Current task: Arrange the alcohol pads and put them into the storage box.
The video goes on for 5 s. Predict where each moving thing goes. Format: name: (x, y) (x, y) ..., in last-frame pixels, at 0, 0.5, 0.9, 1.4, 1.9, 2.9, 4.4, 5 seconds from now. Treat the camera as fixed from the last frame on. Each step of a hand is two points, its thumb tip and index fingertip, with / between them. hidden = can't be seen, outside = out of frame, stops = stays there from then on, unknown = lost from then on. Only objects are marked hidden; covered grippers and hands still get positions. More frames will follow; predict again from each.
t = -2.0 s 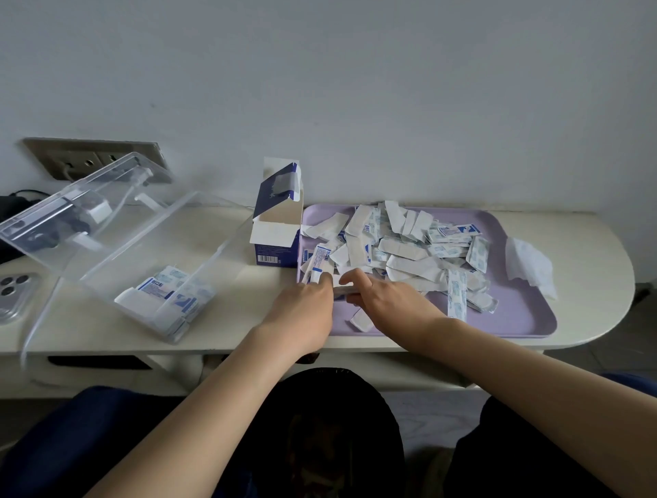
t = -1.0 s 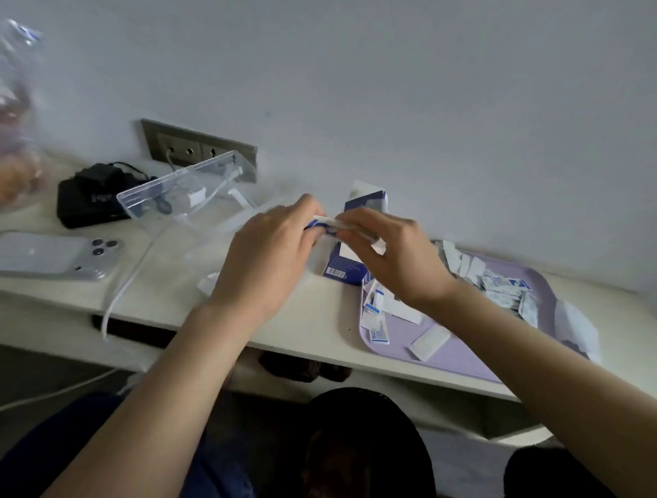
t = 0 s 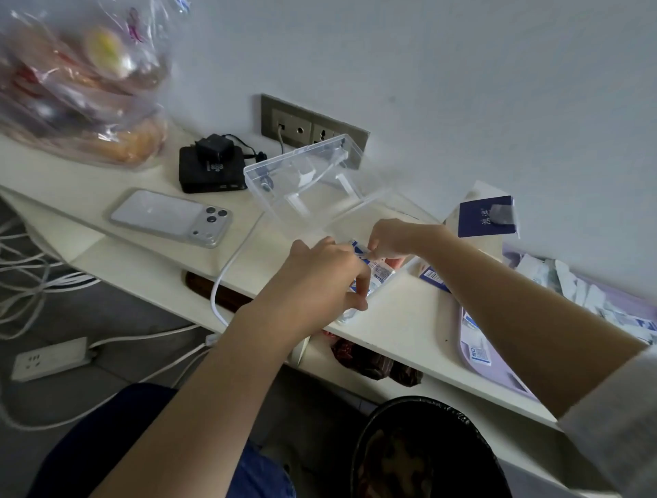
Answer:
left hand: (372, 293)/(368, 289) (374, 291)/(355, 288) (371, 288)/(371, 276) (395, 276)/(409, 257) (530, 345)/(539, 319) (560, 378)/(546, 337) (518, 363)/(523, 339) (516, 368)/(522, 342)
right hand: (365, 255)/(377, 257) (362, 247)/(367, 253) (378, 237)/(365, 238) (471, 334)/(456, 307) (597, 376)/(567, 322) (630, 326)/(618, 317) (577, 383)/(547, 343) (564, 380)/(533, 348)

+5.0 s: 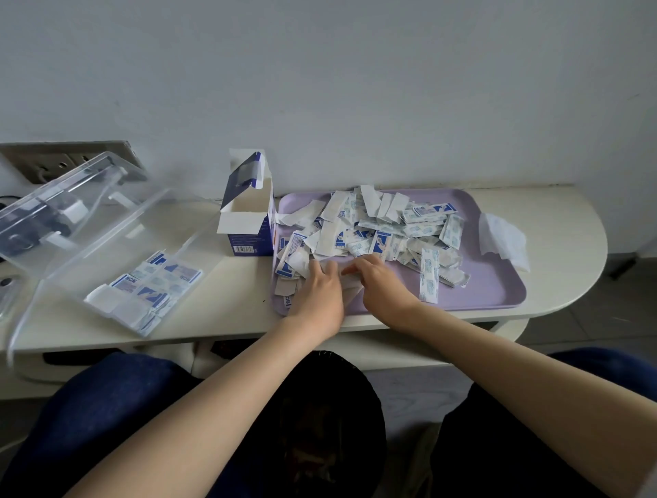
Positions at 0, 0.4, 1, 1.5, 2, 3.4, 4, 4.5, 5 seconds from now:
stack of alcohol pads: (346, 275) (340, 266) (298, 284) (197, 248) (142, 240) (190, 254) (189, 257) stops
left hand: (328, 296)/(330, 271) (322, 275)/(328, 263) (260, 290)/(276, 283) (159, 239)/(157, 247) (95, 244)/(103, 238) (87, 274)/(92, 258) (153, 261)/(148, 255) (226, 256)/(228, 239) (329, 289)/(335, 268)
right hand: (373, 286)/(349, 271) (363, 263)/(342, 252) (313, 286)/(303, 285) (199, 246)/(197, 243) (127, 239)/(134, 237) (172, 244)/(181, 247) (179, 250)/(170, 238) (298, 277)/(274, 269) (372, 264)/(397, 229)

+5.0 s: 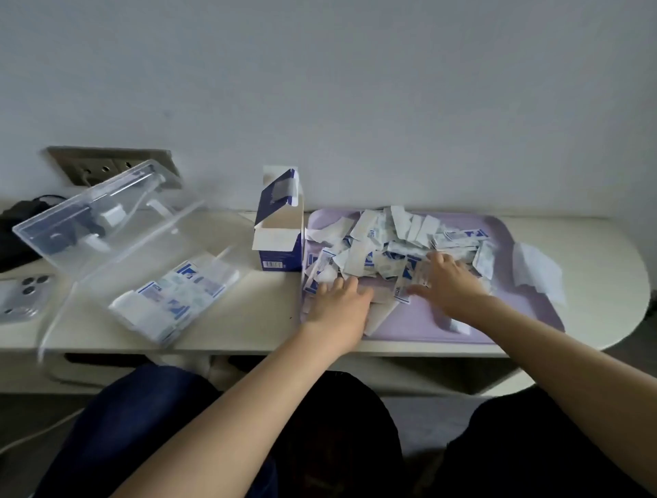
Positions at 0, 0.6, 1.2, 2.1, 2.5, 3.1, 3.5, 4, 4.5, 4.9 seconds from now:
stack of alcohol pads: hidden hidden (381, 263) (383, 264) (386, 248) (375, 263) (377, 275) (359, 272) (351, 274) (343, 292)
left hand: (357, 312)/(364, 289) (383, 321)/(361, 276) (352, 303)/(357, 285) (383, 257)/(369, 243) (383, 249)/(364, 223) (358, 271)/(364, 254) (365, 275)/(370, 263) (334, 278)/(347, 271) (323, 275)/(332, 263) (318, 302)/(320, 266)
right hand: (402, 288)/(428, 254) (408, 279)/(419, 247) (410, 263)/(390, 242) (382, 285)/(375, 250) (389, 259)/(392, 231) (390, 271)/(368, 247) (380, 277)/(380, 262) (380, 277)/(366, 268) (360, 268)/(351, 265) (357, 293)/(343, 269)

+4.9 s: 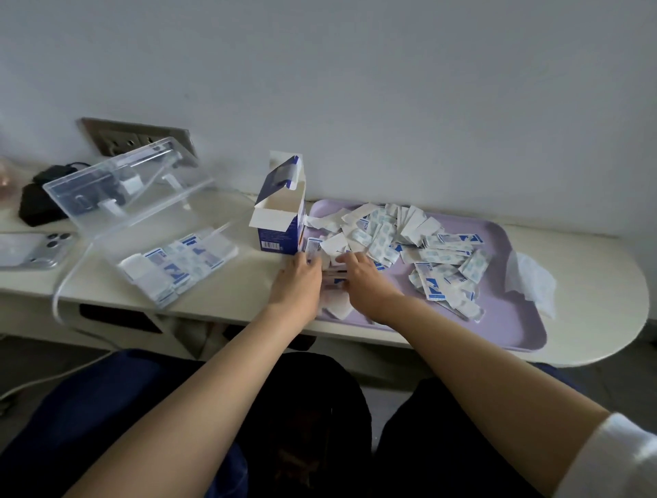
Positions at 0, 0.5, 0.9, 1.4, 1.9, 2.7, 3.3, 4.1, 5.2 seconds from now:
stack of alcohol pads: (333, 277) (331, 262) (309, 257) (176, 216) (189, 233) (180, 264) (192, 253) stops
left hand: (307, 283)/(314, 251) (302, 270)/(317, 252) (280, 251)/(285, 257) (161, 208)/(154, 215) (120, 259)/(124, 243) (121, 259)/(122, 248) (138, 252)/(143, 234) (311, 294)/(305, 271) (357, 268)/(350, 277)
right hand: (346, 281)/(337, 257) (339, 260)/(335, 253) (333, 265)/(314, 254) (194, 210)/(194, 215) (190, 237)/(195, 228) (172, 249)/(178, 246) (169, 230)/(161, 224) (374, 286)/(396, 263) (371, 292)/(370, 289)

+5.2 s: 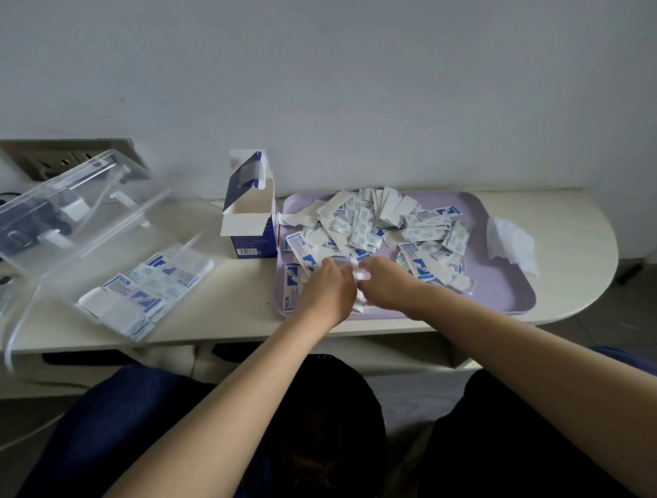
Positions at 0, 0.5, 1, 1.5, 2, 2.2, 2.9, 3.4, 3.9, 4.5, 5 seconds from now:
stack of alcohol pads: (357, 277) (356, 277) (355, 278) (355, 268) (351, 271) (348, 275) (330, 276) (277, 292) (165, 269) (151, 243) (155, 253)
left hand: (344, 261)/(337, 271) (361, 288)/(341, 262) (357, 297)/(341, 273) (342, 264)/(342, 251) (336, 279)/(337, 267) (321, 289)/(330, 265) (302, 279)/(332, 271) (243, 284)/(265, 279) (162, 256)/(173, 249) (106, 291)/(93, 275) (104, 292)/(98, 287)
right hand: (362, 283)/(360, 279) (356, 288)/(343, 243) (352, 295)/(348, 261) (360, 267)/(358, 254) (358, 277)/(349, 260) (376, 284)/(351, 270) (346, 276)/(331, 272) (309, 289)/(307, 300) (198, 261)/(206, 270) (183, 232)/(187, 235) (184, 235)/(186, 241)

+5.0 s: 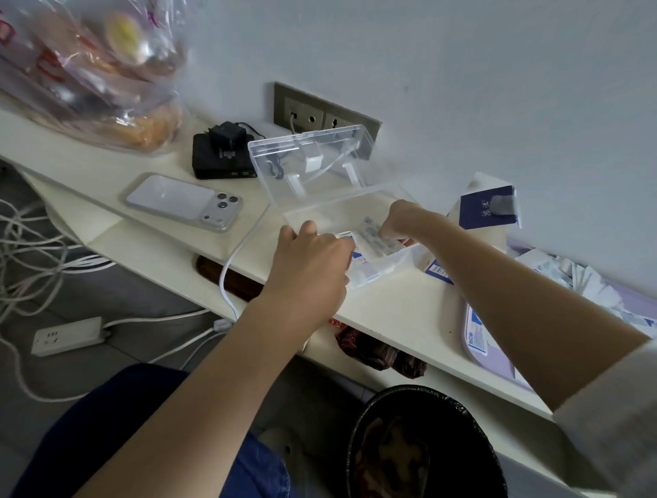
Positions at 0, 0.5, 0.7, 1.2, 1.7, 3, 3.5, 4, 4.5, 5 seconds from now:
stack of alcohol pads: (378, 237) (369, 238) (369, 241) (367, 246) (367, 256) stops
stack of alcohol pads: hidden hidden hidden hidden hidden hidden (534, 349) (535, 351) (547, 337) (551, 332)
left hand: (352, 260)/(348, 253) (346, 253)/(355, 246) (345, 254)/(354, 247) (343, 253)/(355, 247) (352, 256)/(358, 244) (549, 376)/(526, 336) (514, 331)/(499, 301) (525, 336)/(506, 309) (538, 345)/(538, 332) (534, 333)/(544, 296)
right hand: (389, 227)/(395, 236) (365, 232)/(372, 233) (361, 242)/(373, 236) (358, 236)/(369, 234) (374, 212)/(374, 205) (556, 337)/(539, 335) (544, 359)/(574, 334) (561, 349)/(561, 334) (536, 346)/(536, 341) (574, 338)/(568, 335)

